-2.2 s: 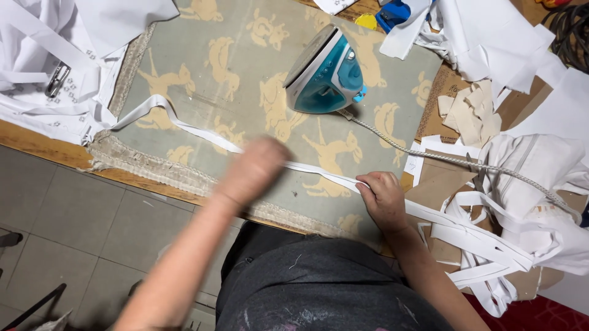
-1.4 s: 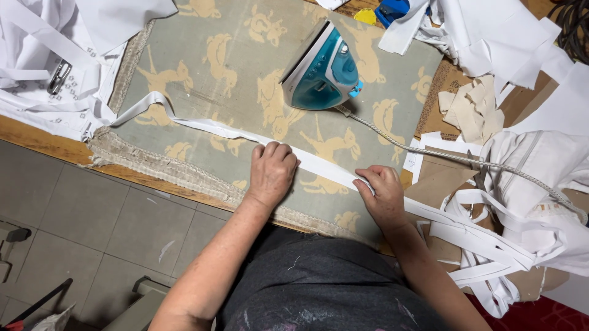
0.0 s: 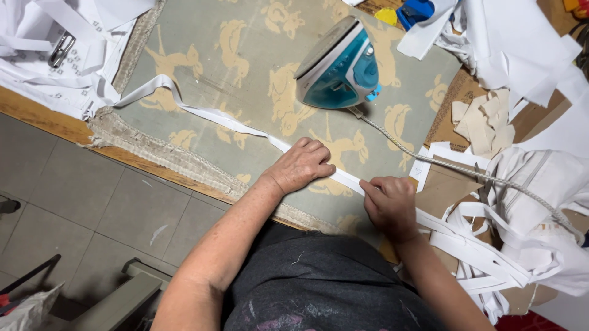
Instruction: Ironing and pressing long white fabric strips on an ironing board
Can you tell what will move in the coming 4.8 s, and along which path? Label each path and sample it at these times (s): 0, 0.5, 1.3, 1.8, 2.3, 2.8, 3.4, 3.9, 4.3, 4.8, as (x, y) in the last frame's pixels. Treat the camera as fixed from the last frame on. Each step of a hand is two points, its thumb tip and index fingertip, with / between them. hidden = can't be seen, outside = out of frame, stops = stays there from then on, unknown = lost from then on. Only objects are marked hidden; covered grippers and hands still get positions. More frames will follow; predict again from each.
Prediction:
teal and white steam iron: (339, 70) (340, 68) (397, 189) (382, 180) (371, 172) (365, 167) (345, 156) (330, 148) (317, 144) (312, 141)
long white fabric strip: (299, 154) (291, 154) (291, 150) (283, 145) (279, 145) (275, 145) (274, 146) (268, 145) (263, 143) (255, 144)
left hand: (330, 164)/(325, 169) (328, 168)/(321, 174) (322, 167)/(331, 169) (314, 158)/(309, 154) (310, 160)/(304, 161) (301, 152)/(299, 153) (284, 147)/(278, 141) (270, 142)/(266, 141) (262, 141)/(255, 134) (243, 136)/(239, 136)
right hand: (361, 188)/(362, 184) (342, 104)/(356, 87) (389, 199)/(422, 191) (380, 190)/(410, 181) (369, 181)/(396, 172) (361, 175)/(389, 164) (343, 165)/(370, 153) (326, 156)/(353, 144) (313, 153)/(340, 138) (306, 148)/(335, 135)

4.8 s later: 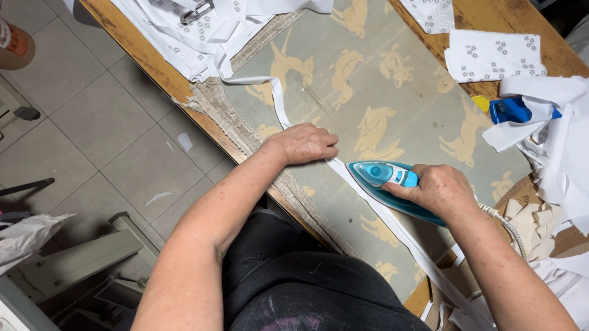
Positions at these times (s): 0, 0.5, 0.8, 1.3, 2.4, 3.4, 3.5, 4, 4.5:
teal and white steam iron: (392, 184) (382, 176) (376, 169) (364, 157) (346, 139) (335, 131) (333, 129) (324, 121) (320, 114)
long white fabric strip: (335, 165) (331, 162) (328, 158) (321, 151) (312, 143) (308, 141) stops
left hand: (326, 152)/(324, 151) (322, 152)/(321, 143) (314, 145)/(310, 131) (305, 132)/(302, 126) (294, 121)/(295, 120) (278, 104)/(276, 100) (277, 101)/(273, 97) (273, 90)/(267, 88) (269, 88)/(265, 86)
right hand: (388, 189)/(414, 188) (378, 180)/(404, 177) (372, 173)/(398, 170) (359, 161)/(385, 158) (339, 141)/(368, 137) (327, 132)/(357, 128) (326, 132)/(356, 127) (316, 122)/(347, 119) (309, 109)/(342, 111)

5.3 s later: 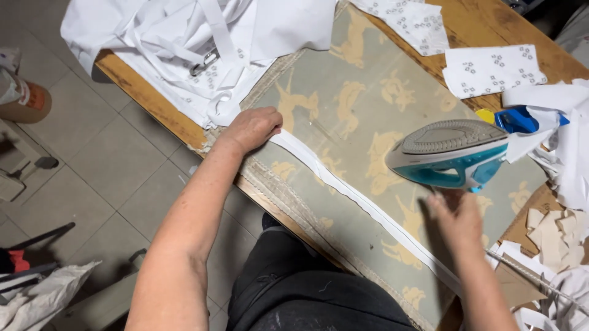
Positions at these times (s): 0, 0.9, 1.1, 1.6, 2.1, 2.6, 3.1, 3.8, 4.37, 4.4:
teal and white steam iron: (449, 156) (449, 156) (449, 156) (449, 156) (449, 156) (447, 160) (523, 277) (487, 290) (479, 282) (478, 282)
long white fabric strip: (331, 180) (396, 239) (414, 246) (416, 244) (408, 241) (407, 241) (394, 231) (400, 237) (392, 228) (392, 228)
left hand: (279, 130)/(274, 127) (404, 236)/(407, 235) (405, 236)/(407, 233) (438, 254)/(446, 256) (427, 262)/(435, 262) (425, 260)/(434, 261) (410, 254)/(433, 260) (402, 231)/(407, 226) (381, 217)/(387, 222) (384, 217)/(388, 222)
right hand: (428, 198)/(451, 186) outside outside (443, 270)/(447, 263) (437, 272)/(437, 267) (453, 194)/(479, 172) (524, 278)/(544, 277) (485, 300)/(502, 289) (473, 284)/(501, 286) (473, 285)/(499, 284)

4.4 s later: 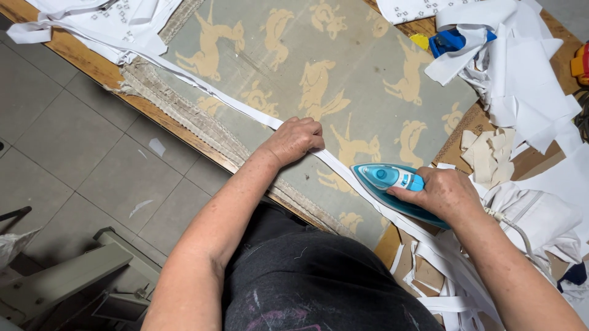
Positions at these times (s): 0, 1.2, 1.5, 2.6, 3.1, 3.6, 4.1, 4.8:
teal and white steam iron: (397, 189) (376, 169) (367, 162) (340, 137) (334, 134) (330, 133) (317, 119) (294, 98)
long white fabric strip: (324, 155) (316, 146) (312, 141) (288, 118) (284, 117) stops
left hand: (315, 145)/(319, 149) (302, 131)/(302, 131) (292, 125)/(289, 119) (260, 87)/(259, 90) (255, 88)/(259, 87) (256, 86)/(260, 88) (255, 86)/(259, 88) (250, 80)/(255, 79)
right hand: (392, 192)/(418, 190) (374, 174)/(398, 167) (364, 167)/(389, 159) (333, 142)/(361, 136) (328, 138)/(357, 134) (323, 135)/(351, 137) (311, 119)/(340, 119) (285, 100)/(317, 95)

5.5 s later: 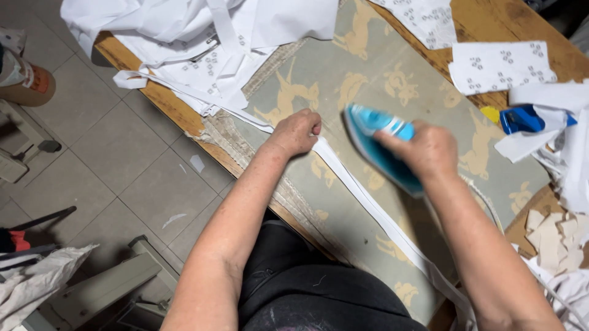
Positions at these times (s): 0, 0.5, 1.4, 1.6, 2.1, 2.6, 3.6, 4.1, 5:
teal and white steam iron: (385, 143) (488, 178) (481, 173) (481, 173) (481, 173) (481, 173) (489, 295) (487, 288) (468, 272)
long white fabric strip: (354, 188) (365, 200) (425, 261) (430, 262) (429, 259) (427, 260) (419, 254) (416, 249) (402, 237)
left hand: (314, 139)/(315, 134) (312, 136)/(315, 133) (433, 255)/(428, 254) (426, 254)/(423, 250) (435, 255)/(434, 256) (431, 253)/(426, 258) (421, 248)/(425, 249) (399, 232)/(410, 237) (396, 225)/(394, 221)
right hand: (377, 137)/(406, 145) (484, 208)/(493, 207) outside (493, 319)/(497, 301) (446, 266)/(449, 263) (482, 241)/(504, 230) (489, 307)/(521, 314) (486, 298)/(518, 303) (471, 286)/(493, 276)

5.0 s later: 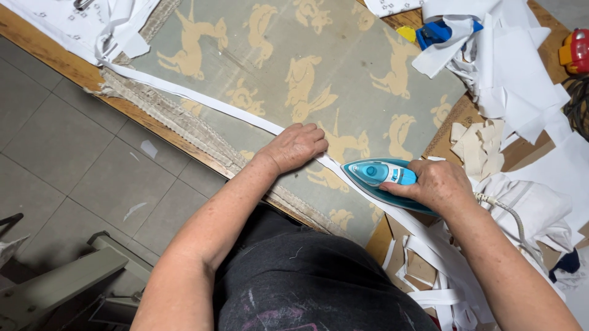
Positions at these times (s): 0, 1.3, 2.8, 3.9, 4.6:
teal and white steam iron: (387, 181) (361, 162) (340, 144) (327, 133) (320, 125)
long white fabric strip: (329, 164) (307, 146) (294, 134) (283, 125) (283, 125)
left hand: (322, 153)/(318, 149) (296, 132)/(292, 126) (284, 116)/(281, 116) (254, 90)/(262, 92) (255, 93)/(256, 96)
right hand: (385, 189)/(408, 179) (357, 168)/(382, 158) (333, 147)/(360, 139) (317, 133)/(346, 128) (309, 123)/(339, 122)

